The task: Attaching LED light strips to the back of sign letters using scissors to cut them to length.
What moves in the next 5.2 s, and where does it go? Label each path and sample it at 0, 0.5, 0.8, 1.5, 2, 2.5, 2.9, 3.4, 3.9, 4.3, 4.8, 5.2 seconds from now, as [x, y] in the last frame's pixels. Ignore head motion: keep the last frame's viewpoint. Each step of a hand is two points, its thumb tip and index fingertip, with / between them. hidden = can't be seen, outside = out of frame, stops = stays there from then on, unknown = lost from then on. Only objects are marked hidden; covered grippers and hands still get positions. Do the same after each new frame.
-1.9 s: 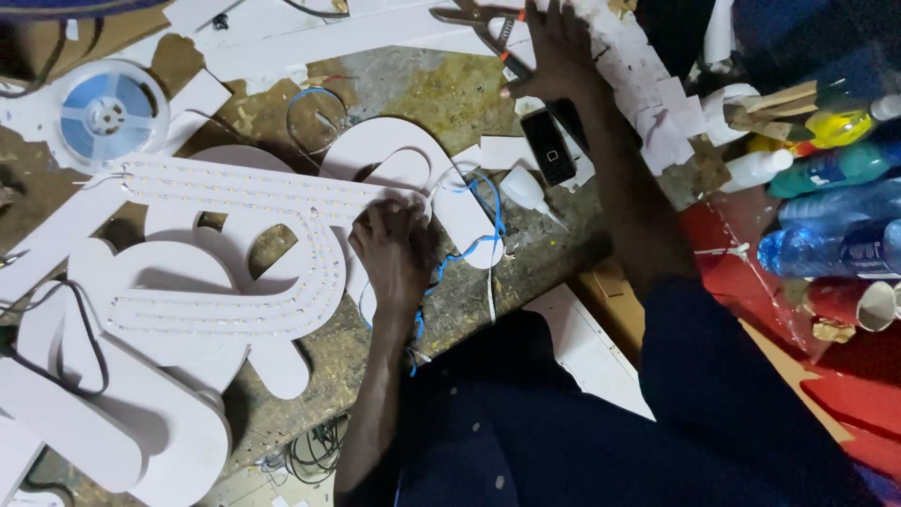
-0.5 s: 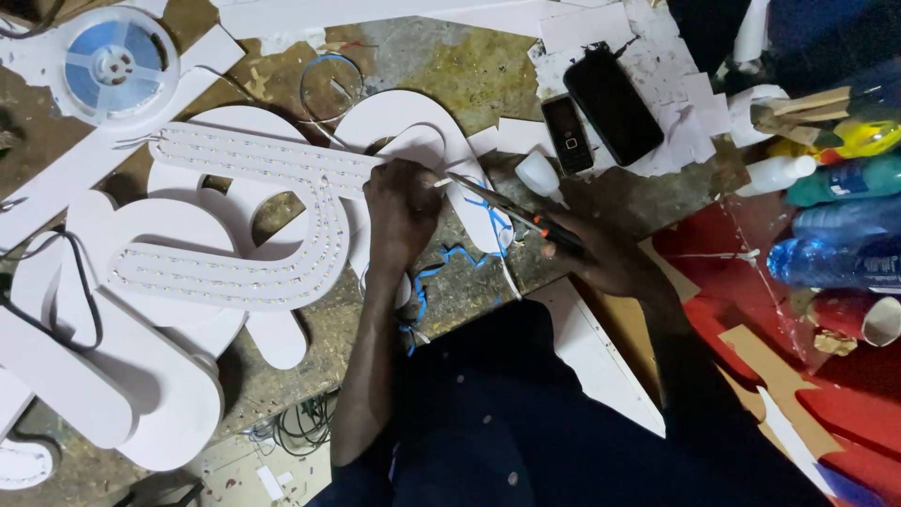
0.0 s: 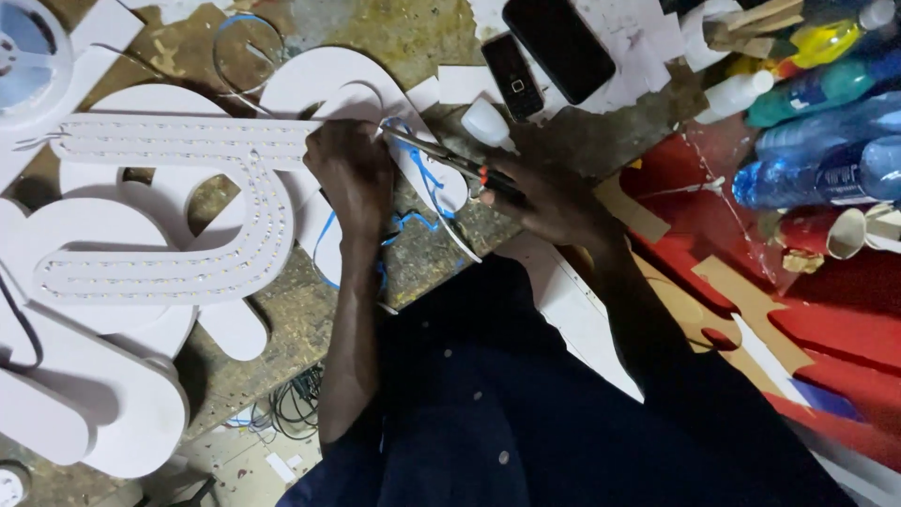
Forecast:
black and orange snips: [467, 166] [427, 194] [460, 203] [455, 173] [424, 164] [425, 204] [419, 179] [435, 168] [433, 159] [437, 156] [450, 158] [449, 159]
right hand: [483, 195]/[475, 164] [460, 203]/[458, 176] [495, 215]/[494, 161] [490, 200]/[494, 201] [471, 194]/[462, 174] [478, 221]/[473, 166] [454, 199]/[462, 172] [480, 196]/[479, 169] [472, 187]/[465, 164] [475, 181]/[464, 158] [492, 178]/[478, 152] [497, 186]/[480, 153]

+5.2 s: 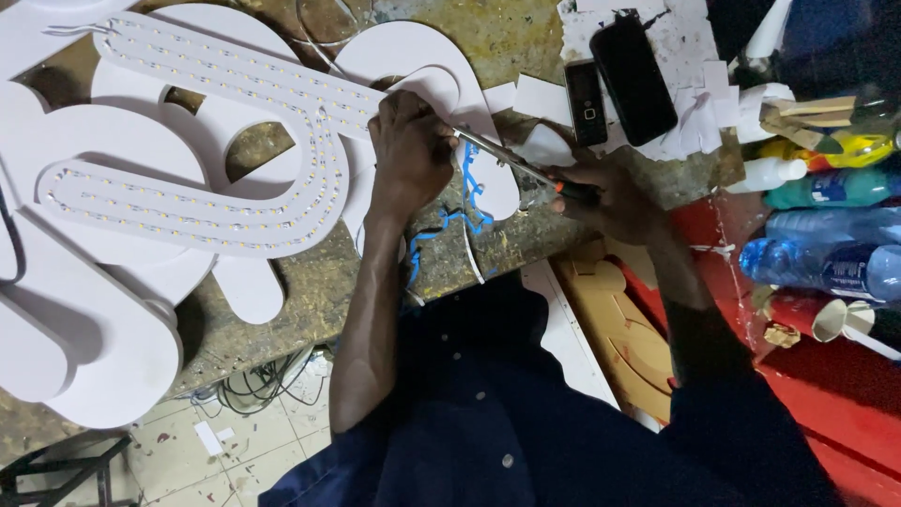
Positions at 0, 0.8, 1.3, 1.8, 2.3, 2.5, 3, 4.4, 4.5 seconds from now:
black and orange snips: [536, 173] [535, 175] [543, 113] [536, 37] stops
left hand: [451, 147]/[453, 137] [453, 146]/[452, 142] [442, 150]/[456, 139] [446, 150]/[456, 138] [439, 150]/[460, 135] [438, 149]/[445, 118] [442, 153]/[445, 151] [431, 145]/[435, 129] [433, 145]/[434, 128]
right hand: [553, 208]/[540, 171] [549, 212]/[538, 176] [553, 156]/[557, 111] [503, 84]/[509, 40] [457, 138]/[460, 141] [459, 131]/[463, 136] [455, 128]/[454, 124] [475, 166]/[450, 144] [480, 169]/[447, 139]

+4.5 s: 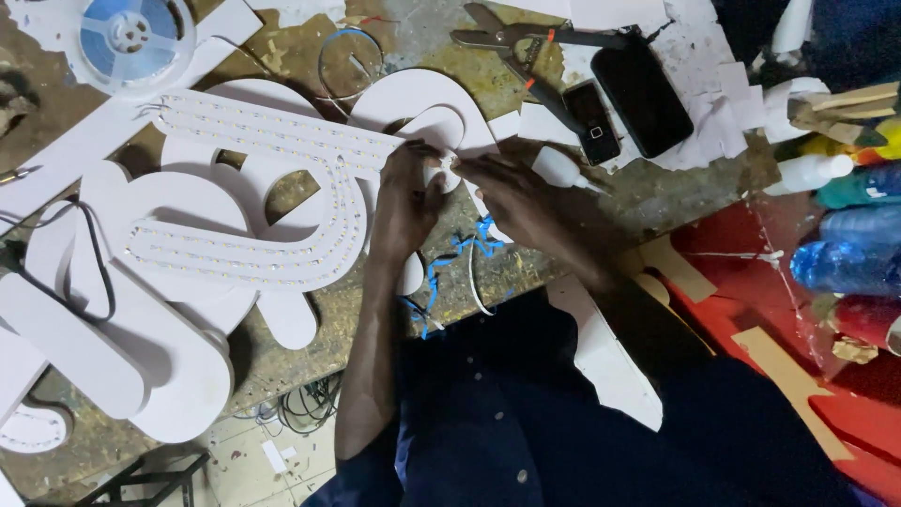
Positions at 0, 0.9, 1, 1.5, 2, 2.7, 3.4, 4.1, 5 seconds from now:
white letter h with LED strips: [311, 156] [312, 169] [297, 178] [295, 194] [333, 166] [310, 152] [352, 122] outside [342, 130]
left hand: [438, 176]/[438, 161] [426, 210]/[407, 172] [395, 230]/[378, 197] [367, 262]/[319, 221] [387, 202]/[350, 170] [367, 153]/[343, 190] [417, 172]/[394, 165] [357, 160]/[348, 139] [382, 166]/[377, 145]
right hand: [484, 194]/[449, 171] [455, 168]/[456, 134] [452, 168]/[457, 129] [439, 198]/[431, 172] [446, 199]/[430, 181] [481, 189]/[460, 162] [497, 148]/[465, 127] [604, 20]/[574, 15] [484, 52]/[519, 2]

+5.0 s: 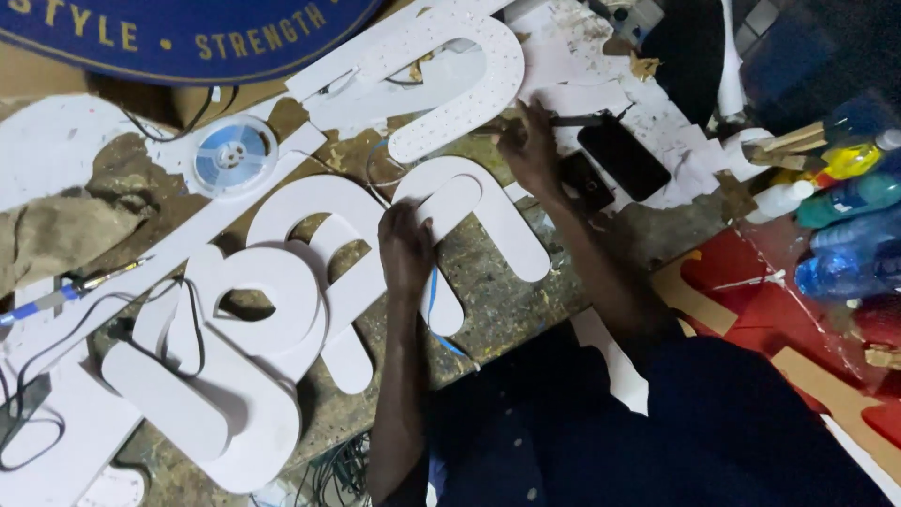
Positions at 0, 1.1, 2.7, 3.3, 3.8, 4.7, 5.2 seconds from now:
long LED strip with blue backing: [391, 176] [405, 242] [399, 194] [370, 173] [367, 169] [386, 160] [419, 146]
left hand: [424, 216]/[418, 202] [424, 271]/[398, 254] unknown
right hand: [492, 132]/[515, 96] [438, 331]/[437, 313] [445, 246]/[437, 244] [424, 204]/[400, 195] [441, 142]/[425, 139] [405, 266]/[397, 266] [504, 173]/[493, 185]

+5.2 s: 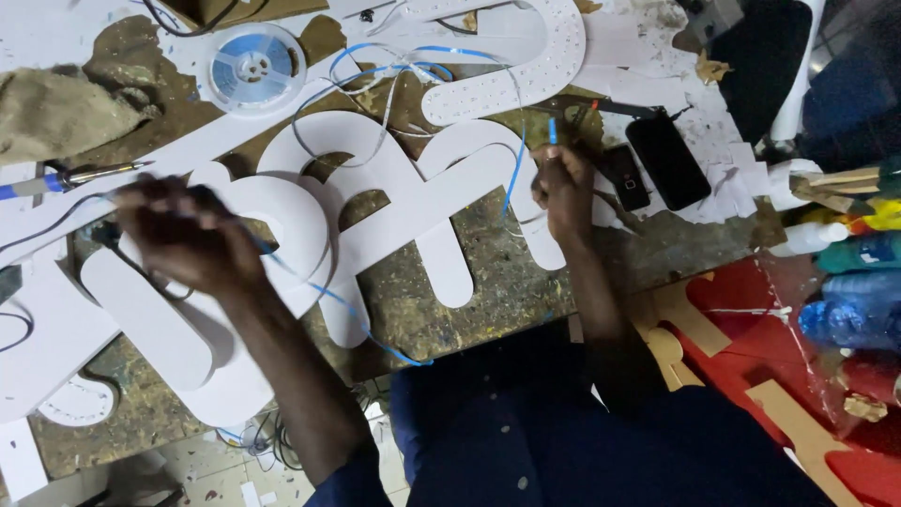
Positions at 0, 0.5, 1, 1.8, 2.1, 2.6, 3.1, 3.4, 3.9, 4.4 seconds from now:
long LED strip with blue backing: [472, 106] [432, 130] [438, 130] [407, 128] [404, 123] [381, 131] [388, 154] [382, 156] [427, 172] [436, 125]
left hand: [138, 206]/[152, 207] [466, 296]/[470, 274] [435, 232]/[452, 254] [441, 239]/[443, 246] [446, 239]/[448, 241] [267, 178]/[280, 177] [467, 233]/[464, 228] [439, 233]/[445, 237] [335, 241]/[350, 247] [451, 237]/[453, 237]
right hand: [546, 154]/[532, 165] [443, 198]/[430, 196] [465, 225]/[440, 216] [446, 241]/[435, 226] [455, 226]/[448, 223] [637, 84]/[637, 82] [456, 236]/[451, 212] [438, 249]/[427, 223] [532, 215]/[533, 198] [453, 228]/[436, 231]

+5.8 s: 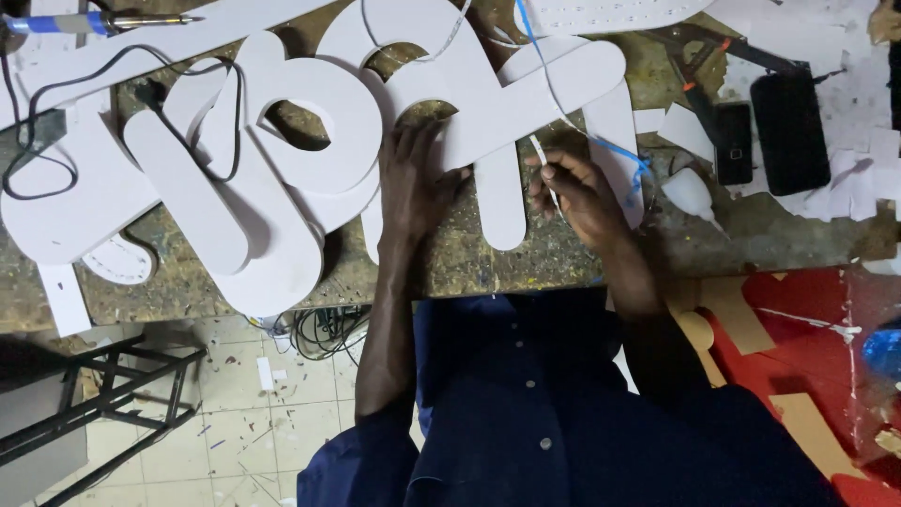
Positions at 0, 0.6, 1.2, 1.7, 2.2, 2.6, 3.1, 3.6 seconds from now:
plain white letter h: [472, 106] [536, 113] [579, 179] [550, 175] [545, 160] [541, 164] [550, 160] [519, 88]
long LED strip with blue backing: [563, 106] [561, 76] [579, 82] [580, 48] [595, 94] [595, 89] [606, 96] [578, 166]
left hand: [474, 176]/[445, 124] [527, 190]/[513, 143] [512, 220]/[527, 188] [494, 220]/[506, 178] [472, 190]/[469, 152] [489, 209]/[473, 190] [488, 214]/[490, 202] [519, 134]/[477, 83]
right hand: [545, 169]/[532, 159] [633, 127]/[636, 115] [677, 127]/[662, 129] [663, 131]/[646, 124] [875, 75]/[847, 64] [569, 209]/[569, 157] [569, 234]/[585, 167] [601, 185]/[615, 152]

